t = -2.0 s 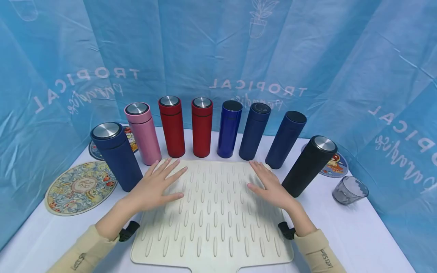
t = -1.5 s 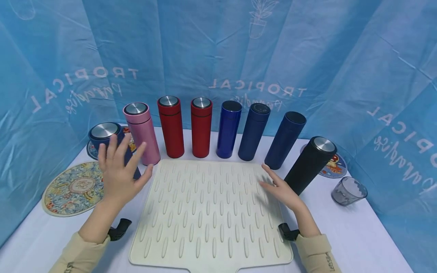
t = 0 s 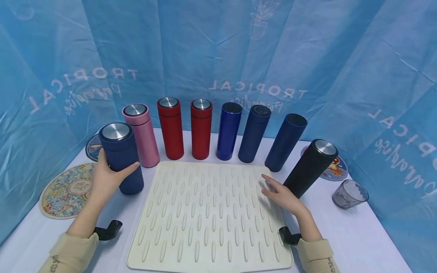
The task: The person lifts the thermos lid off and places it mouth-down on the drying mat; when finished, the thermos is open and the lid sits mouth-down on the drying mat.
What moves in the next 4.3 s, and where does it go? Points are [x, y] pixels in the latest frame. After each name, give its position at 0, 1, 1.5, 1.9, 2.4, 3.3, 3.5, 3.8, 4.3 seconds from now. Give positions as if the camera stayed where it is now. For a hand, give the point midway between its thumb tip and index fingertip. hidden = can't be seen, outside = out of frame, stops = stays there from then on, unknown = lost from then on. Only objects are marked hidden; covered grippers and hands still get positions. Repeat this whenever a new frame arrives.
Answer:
navy blue thermos body: [126, 165] [165, 164] [179, 165] [185, 166] [187, 170] [184, 170] stops
navy thermos lid with steel top: [117, 136] [208, 162] [225, 166] [231, 168] [232, 170] [230, 172] stops
left hand: [121, 153] [184, 163] [200, 165] [205, 167] [207, 170] [204, 172] stops

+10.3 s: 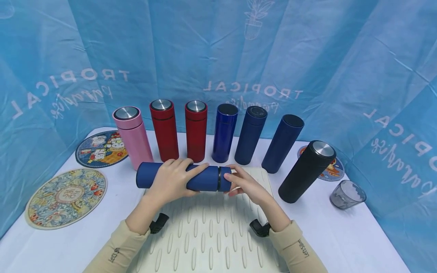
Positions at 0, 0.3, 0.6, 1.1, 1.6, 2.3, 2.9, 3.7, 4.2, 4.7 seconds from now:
navy thermos lid with steel top: [226, 179] [225, 178] [225, 176] [225, 176] [226, 177] [227, 179] [227, 179] [228, 179] [228, 179] [235, 175]
right hand: [220, 172] [220, 171] [223, 165] [222, 168] [222, 166] [220, 173] [223, 170] [224, 167] [223, 172] [231, 169]

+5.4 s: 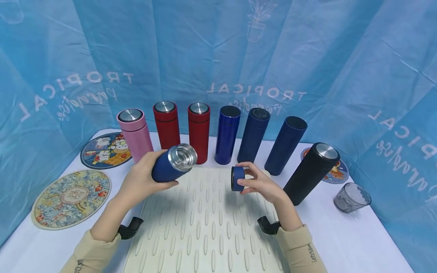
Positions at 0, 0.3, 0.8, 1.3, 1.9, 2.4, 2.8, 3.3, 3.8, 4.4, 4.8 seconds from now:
navy blue thermos body: [171, 165] [143, 168] [124, 171] [120, 172] stops
navy thermos lid with steel top: [238, 178] [238, 179] [238, 179] [238, 179] [237, 180] [237, 179] [226, 174] [200, 173] [183, 171] [169, 177] [165, 180]
left hand: [168, 167] [143, 161] [117, 159] [111, 159] stops
right hand: [233, 172] [232, 172] [233, 172] [232, 173] [231, 173] [232, 173] [221, 169] [194, 169] [176, 169] [162, 176] [159, 178]

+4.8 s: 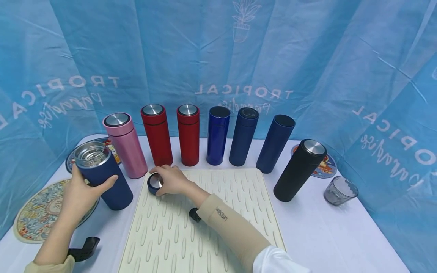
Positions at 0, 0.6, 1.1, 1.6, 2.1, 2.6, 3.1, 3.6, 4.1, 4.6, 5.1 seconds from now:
right hand: [150, 182] [149, 183] [157, 166] [192, 153] [223, 158] [244, 169] [250, 176] stops

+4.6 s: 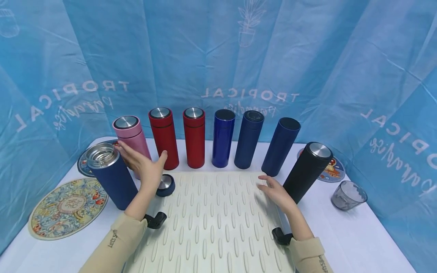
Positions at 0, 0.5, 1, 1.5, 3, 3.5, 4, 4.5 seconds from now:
pink thermos: [133, 144] [133, 144] [133, 145] [135, 145] [186, 153] [190, 167] [192, 170] [191, 172]
left hand: [140, 145] [133, 145] [130, 143] [132, 143] [177, 155] [194, 168] [200, 171] [199, 173]
right hand: [254, 180] [253, 181] [252, 181] [252, 181] [250, 177] [238, 154] [229, 161] [224, 166]

